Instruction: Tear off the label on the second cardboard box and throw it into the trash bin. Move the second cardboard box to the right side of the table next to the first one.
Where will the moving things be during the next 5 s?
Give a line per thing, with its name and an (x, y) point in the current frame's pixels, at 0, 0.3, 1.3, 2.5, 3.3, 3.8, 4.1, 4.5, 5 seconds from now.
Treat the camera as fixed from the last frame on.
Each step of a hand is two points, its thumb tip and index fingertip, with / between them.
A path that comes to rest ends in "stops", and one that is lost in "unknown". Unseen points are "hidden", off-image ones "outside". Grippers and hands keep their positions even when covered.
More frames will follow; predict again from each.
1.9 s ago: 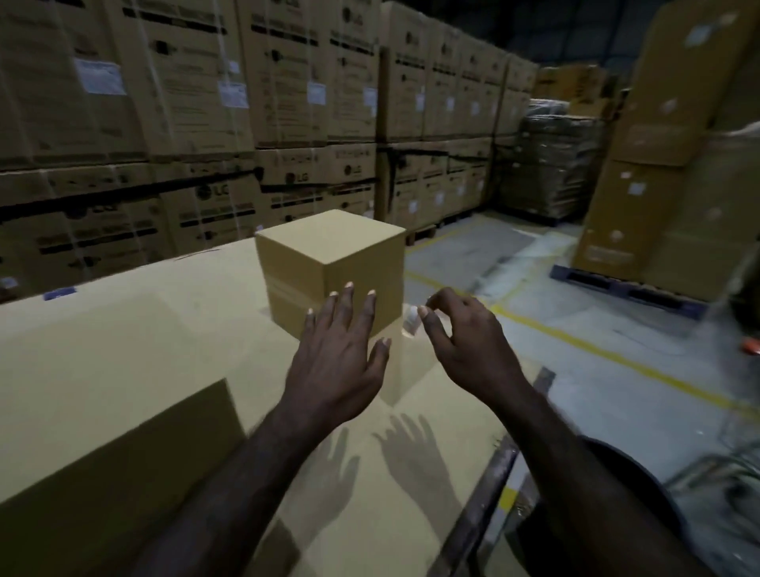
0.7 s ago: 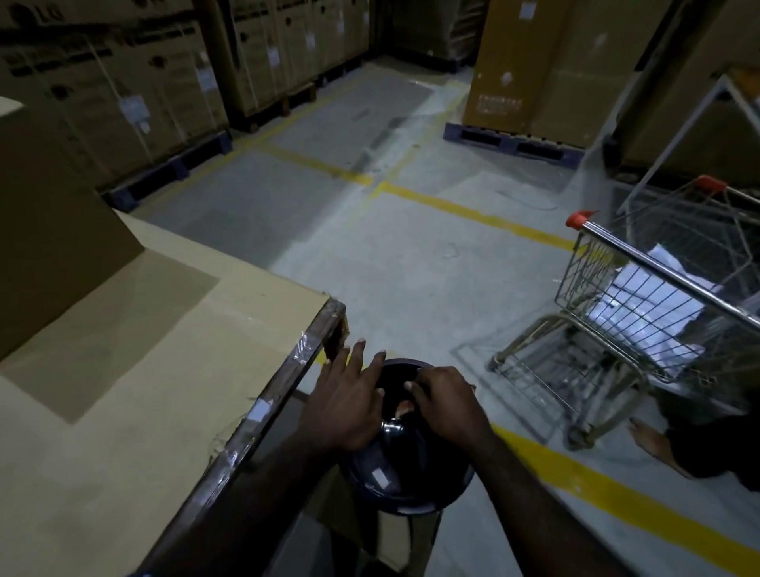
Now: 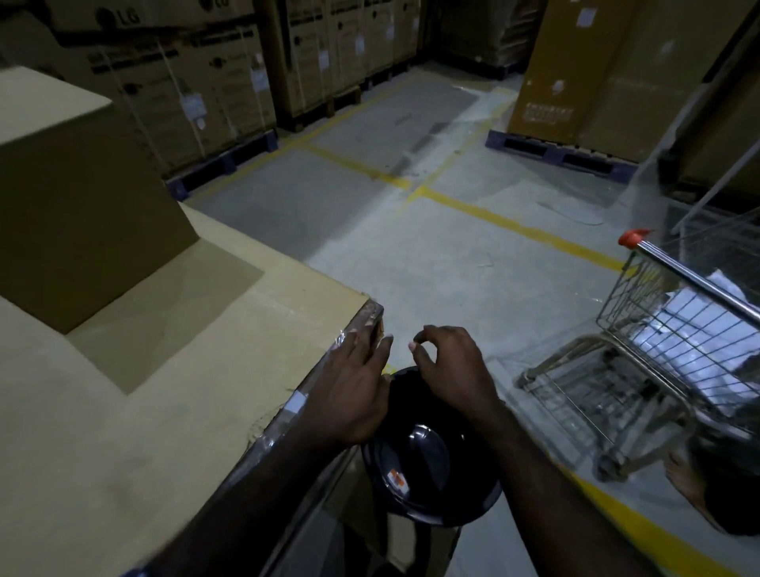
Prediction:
left hand: (386, 373)/(386, 332) (344, 359)/(347, 310) unknown
right hand: (413, 343)/(416, 343) (379, 316)/(378, 306) unknown

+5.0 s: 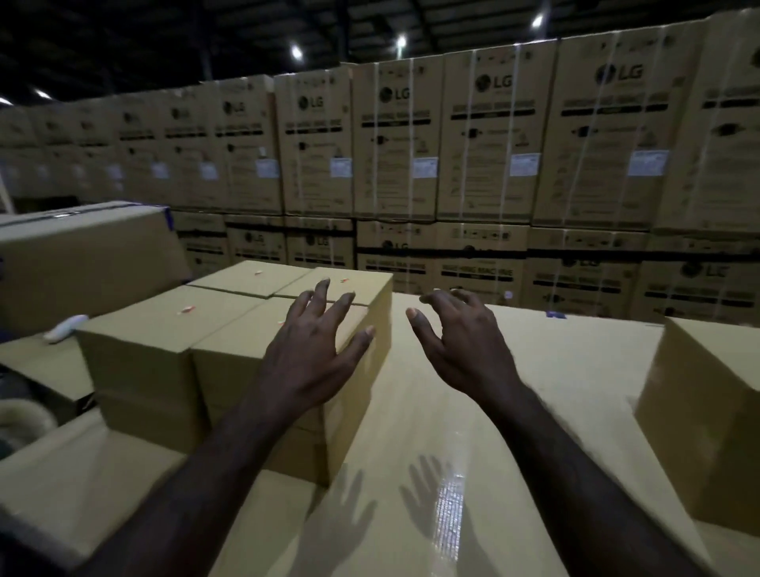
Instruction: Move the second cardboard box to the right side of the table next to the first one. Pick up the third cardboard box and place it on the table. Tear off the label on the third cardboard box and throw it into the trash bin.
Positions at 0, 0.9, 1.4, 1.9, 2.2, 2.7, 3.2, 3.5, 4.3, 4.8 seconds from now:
plain cardboard box: (285, 381) (285, 381) (294, 386) (300, 380) (307, 382) (392, 359) (564, 421) (604, 473) (581, 476) (580, 473)
small white and orange label: (281, 321) (281, 321) (281, 321) (281, 321) (281, 321) (281, 321) (281, 321) (281, 321) (281, 321) (569, 402)
left hand: (372, 326)/(351, 284) (266, 333)/(256, 313) (253, 339)/(252, 327) (245, 327)/(246, 318) (260, 325)/(257, 313) (346, 301)/(341, 286) (542, 356)/(518, 339) (590, 406)/(563, 389) (558, 413)/(538, 373) (557, 402)/(539, 369)
right hand: (414, 311)/(423, 303) (289, 343)/(305, 333) (303, 353)/(311, 342) (325, 355)/(328, 345) (319, 338)/(338, 335) (419, 311)/(438, 310) (654, 376)/(666, 368) (706, 433)/(714, 426) (639, 427)/(647, 410) (593, 392)/(583, 385)

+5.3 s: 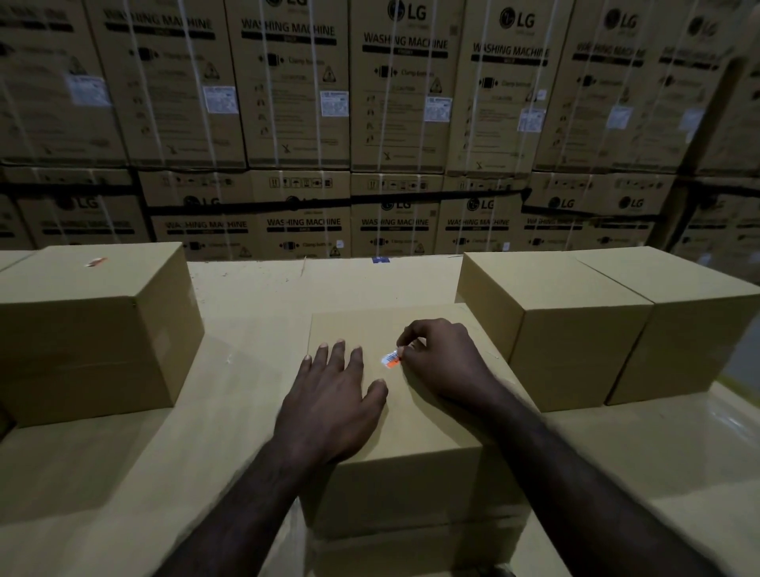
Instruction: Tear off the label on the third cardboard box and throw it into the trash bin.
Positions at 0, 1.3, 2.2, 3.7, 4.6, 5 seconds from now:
small white and orange label: (392, 358) (416, 354) (415, 361) outside outside outside
left hand: (382, 377)/(360, 338) (370, 373)/(361, 339) (370, 373)/(361, 338) (635, 391)/(629, 321) outside outside
right hand: (402, 343)/(397, 337) (423, 330)/(417, 341) (419, 334)/(414, 342) (715, 382)/(740, 389) outside outside

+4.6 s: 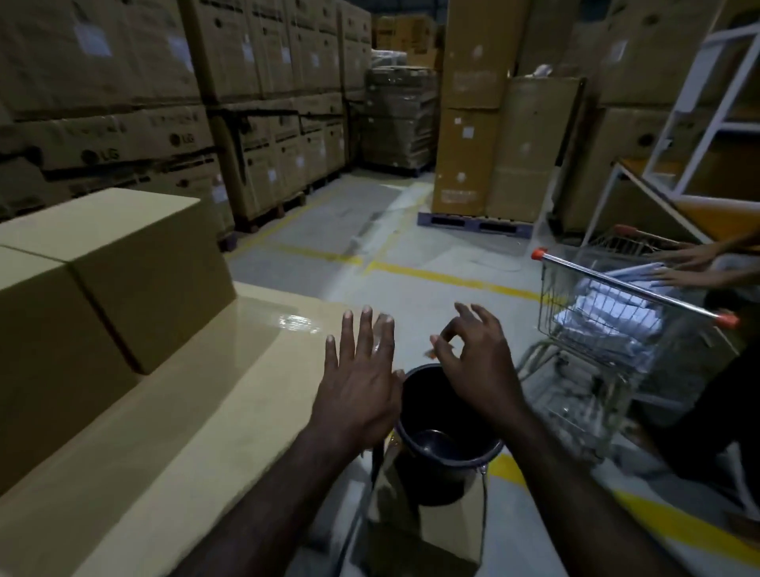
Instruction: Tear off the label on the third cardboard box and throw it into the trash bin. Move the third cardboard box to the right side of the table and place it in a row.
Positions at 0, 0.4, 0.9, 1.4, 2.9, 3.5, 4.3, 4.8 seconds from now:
small white and orange label: (431, 353) (470, 370) (466, 369) hidden hidden hidden hidden hidden
left hand: (399, 360)/(386, 310) (450, 365)/(440, 333) (448, 357)/(438, 329) (441, 353)/(430, 325) outside unknown
right hand: (435, 340)/(444, 347) (474, 363)/(479, 362) (467, 364)/(465, 370) (470, 371)/(464, 371) (49, 393)/(56, 360) outside outside outside

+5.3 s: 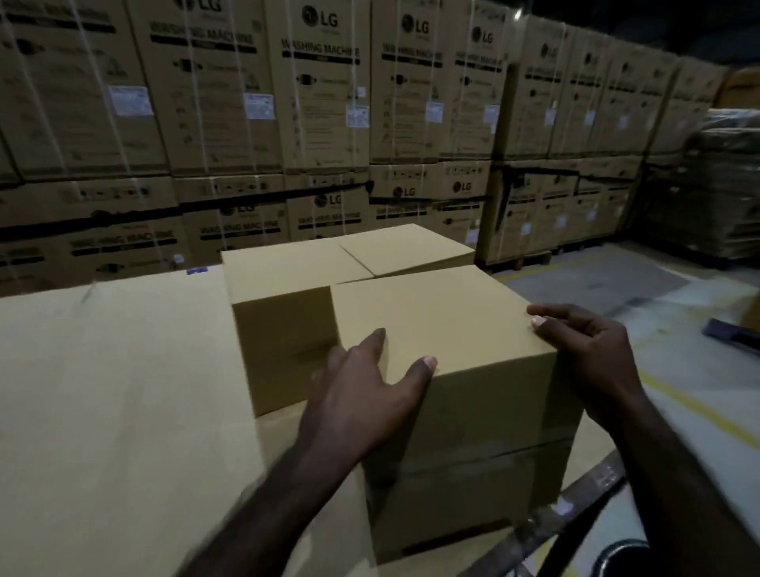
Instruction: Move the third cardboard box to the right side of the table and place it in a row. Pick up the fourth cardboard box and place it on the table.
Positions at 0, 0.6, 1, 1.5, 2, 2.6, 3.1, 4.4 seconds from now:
plain cardboard box: (457, 399) (482, 359) (468, 360) (463, 361) (458, 364) (465, 337) stops
left hand: (432, 356)/(380, 319) (519, 320)/(465, 295) (508, 324)/(455, 298) (505, 327)/(456, 297) (505, 322)/(453, 292) (439, 344)/(383, 291) outside outside
right hand: (534, 320)/(528, 309) (566, 292)/(560, 283) (549, 292)/(546, 283) (548, 292)/(542, 282) (552, 282)/(548, 276) (455, 317)/(455, 308) outside outside

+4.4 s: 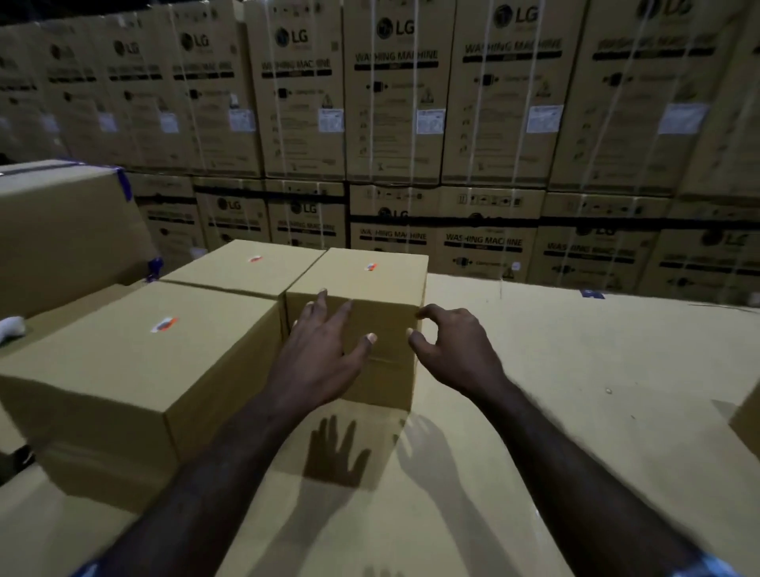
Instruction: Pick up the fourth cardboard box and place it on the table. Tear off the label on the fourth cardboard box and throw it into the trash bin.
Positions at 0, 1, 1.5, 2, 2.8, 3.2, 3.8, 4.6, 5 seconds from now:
plain cardboard box: (360, 319) (361, 315) (382, 310) (403, 287) (548, 290) outside outside outside outside
small white and orange label: (370, 268) (370, 268) (370, 268) (370, 268) (370, 268) (370, 268) (370, 268) (370, 268) (671, 427)
left hand: (372, 334)/(350, 293) (352, 284)/(338, 276) (366, 264)/(348, 249) (385, 232)/(364, 221) (524, 216)/(477, 193) outside/(705, 306) outside outside/(718, 452) outside/(732, 451)
right hand: (410, 330)/(417, 314) (383, 286)/(399, 278) (428, 288)/(444, 284) (449, 246)/(471, 242) (654, 221)/(684, 204) outside outside outside outside

